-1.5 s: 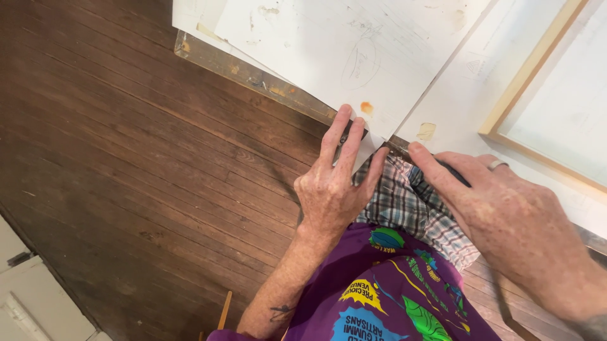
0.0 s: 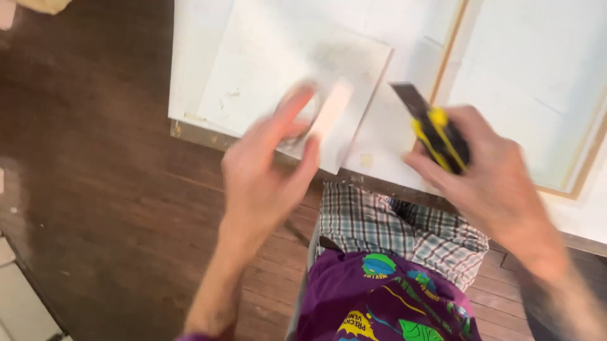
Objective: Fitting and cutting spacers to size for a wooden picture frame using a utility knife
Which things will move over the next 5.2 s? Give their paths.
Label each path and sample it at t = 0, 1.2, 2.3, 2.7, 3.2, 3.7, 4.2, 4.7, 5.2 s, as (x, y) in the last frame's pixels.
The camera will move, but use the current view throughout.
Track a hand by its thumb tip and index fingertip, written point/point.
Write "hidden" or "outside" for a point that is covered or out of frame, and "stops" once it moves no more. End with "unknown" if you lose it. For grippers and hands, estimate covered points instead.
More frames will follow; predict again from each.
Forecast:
yellow and black utility knife: (434, 133) outside outside outside outside outside outside outside (534, 178)
roll of tape: (315, 118) outside outside outside outside outside outside hidden hidden
thin white spacer strip: hidden (528, 160) (510, 168) (516, 173) (522, 180) (516, 181) (506, 202) (469, 195) (469, 195)
left hand: (317, 134)/(313, 92) (474, 90)/(458, 74) (471, 166)/(469, 171) (462, 172)/(479, 181) (471, 174)/(476, 169) (488, 178)/(504, 162) (495, 200)/(495, 197) (445, 187)/(454, 184) (347, 192)/(348, 190)
right hand: (405, 164)/(423, 136) (606, 167)/outside (528, 175)/(531, 164) (527, 179)/(533, 167) (574, 174)/(578, 169) outside/(599, 170) (576, 233)/(570, 215) (568, 255)/(564, 233) unknown

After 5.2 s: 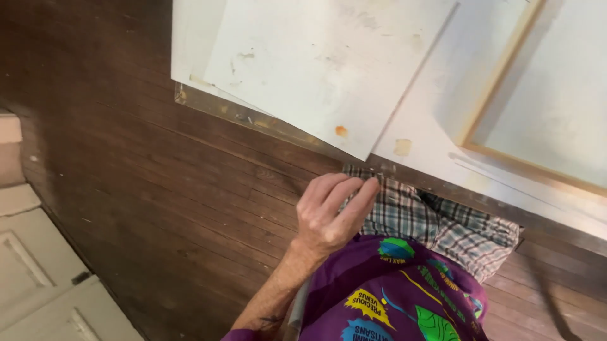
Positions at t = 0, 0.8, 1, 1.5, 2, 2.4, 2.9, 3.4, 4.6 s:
yellow and black utility knife: outside (421, 189) (421, 189) (417, 188) (426, 191) (433, 195) (455, 195) (432, 197) (427, 198)
left hand: (376, 184)/(378, 183) (361, 170)/(352, 156) (361, 169)/(353, 155) (360, 169)/(352, 155) (359, 168)/(351, 156) (359, 167)/(351, 156) (363, 168)/(354, 157) (357, 160)/(365, 155) (358, 161)/(367, 156)

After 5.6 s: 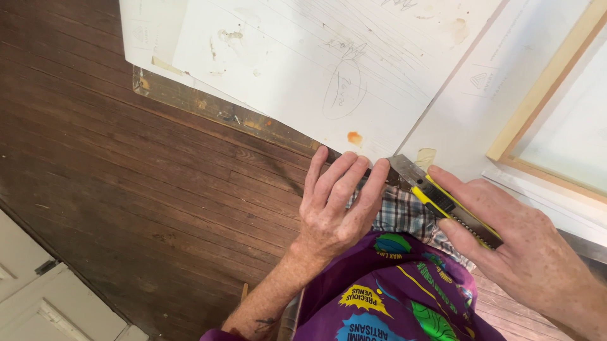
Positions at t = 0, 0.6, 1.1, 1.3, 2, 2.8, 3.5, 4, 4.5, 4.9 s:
yellow and black utility knife: (448, 204) (443, 203) (444, 200) (444, 201) (442, 205) (449, 210) (597, 283) (582, 269) stops
small sliver of white tape: hidden (375, 155) (373, 155) (374, 155) (374, 155) (377, 160) (566, 216) (548, 204) stops
left hand: (379, 177)/(385, 164) (382, 176)/(382, 168) (382, 180)/(376, 164) (382, 180)/(378, 164) (381, 180)/(378, 163) (381, 181)/(363, 176) (542, 237)/(549, 228) (546, 230)/(558, 214) (545, 230)/(565, 214) (542, 232)/(562, 210)
right hand: (444, 229)/(428, 169) (442, 229)/(428, 171) (442, 228)/(429, 167) (442, 228)/(429, 168) (441, 232)/(425, 173) (446, 236)/(437, 175) (574, 303)/(604, 257) (564, 286)/(585, 239) stops

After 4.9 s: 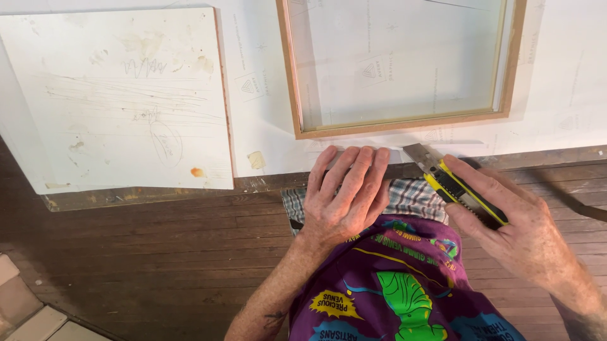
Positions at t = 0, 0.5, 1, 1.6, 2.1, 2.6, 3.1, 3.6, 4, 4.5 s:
yellow and black utility knife: (459, 188) (459, 189) (488, 193) (452, 166) (438, 159) (436, 155) (458, 156) (600, 48) outside outside
thin white spacer strip: (396, 147) (396, 147) (396, 147) (396, 147) (396, 147) (396, 147) (396, 147) (404, 159) (429, 134) (443, 102)
left hand: (383, 179)/(384, 153) (378, 177)/(388, 151) (380, 165)/(395, 150) (373, 181)/(370, 168) (374, 185)/(363, 172) (374, 185)/(364, 173) (375, 184)/(367, 171) (358, 163)/(373, 164) (428, 188)/(429, 166) (449, 163)/(447, 135)
right hand: (453, 213)/(450, 162) (454, 212)/(449, 159) (471, 220)/(488, 162) (488, 160)/(406, 167) (465, 145)/(390, 162) (470, 150)/(393, 158) (511, 142)/(418, 157) (586, 51)/outside (501, 151)/(507, 149) (457, 142)/(474, 130)

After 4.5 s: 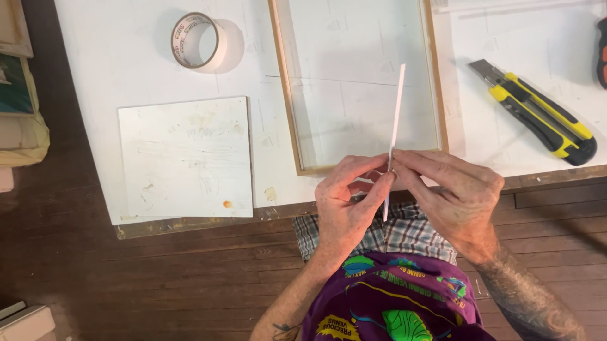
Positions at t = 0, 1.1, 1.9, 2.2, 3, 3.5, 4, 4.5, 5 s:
thin white spacer strip: (394, 142) (396, 139) (400, 142) (400, 145) (391, 135) (394, 138) (432, 167) (392, 162) (321, 170)
left hand: (392, 179)/(388, 160) (390, 175)/(388, 159) (394, 178)/(392, 164) (397, 181)/(396, 165) (374, 169)/(375, 153) (354, 145)/(362, 138) (302, 177)/(301, 140) (308, 168)/(313, 140) (407, 149)/(415, 143)
right hand: (395, 164)/(401, 155) (398, 161)/(402, 156) (399, 164)/(407, 155) (398, 166)/(418, 154) (485, 237)/(470, 214) (462, 127)/(459, 111) (510, 146)/(507, 143) (484, 160)/(473, 152) (447, 147)/(439, 134)

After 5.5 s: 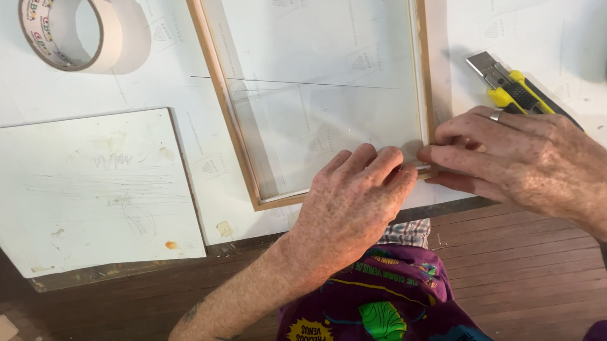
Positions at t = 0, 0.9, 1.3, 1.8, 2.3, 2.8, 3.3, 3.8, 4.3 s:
thin white spacer strip: (289, 195) (285, 193) (373, 177) (344, 183) stops
left hand: (382, 173)/(391, 184) (379, 174)/(388, 181) (343, 191)/(351, 177) (290, 201)/(307, 199) (299, 197)/(313, 193) (294, 193)/(311, 197) (302, 196)/(318, 192) (312, 210)/(320, 196) (361, 275)/(345, 196)
right hand: (429, 172)/(432, 152) (423, 167)/(437, 151) (434, 178)/(420, 152) (450, 180)/(413, 153) (418, 191)/(419, 162) (354, 190)/(350, 181) (359, 188)/(349, 182) (353, 203)/(345, 180) outside

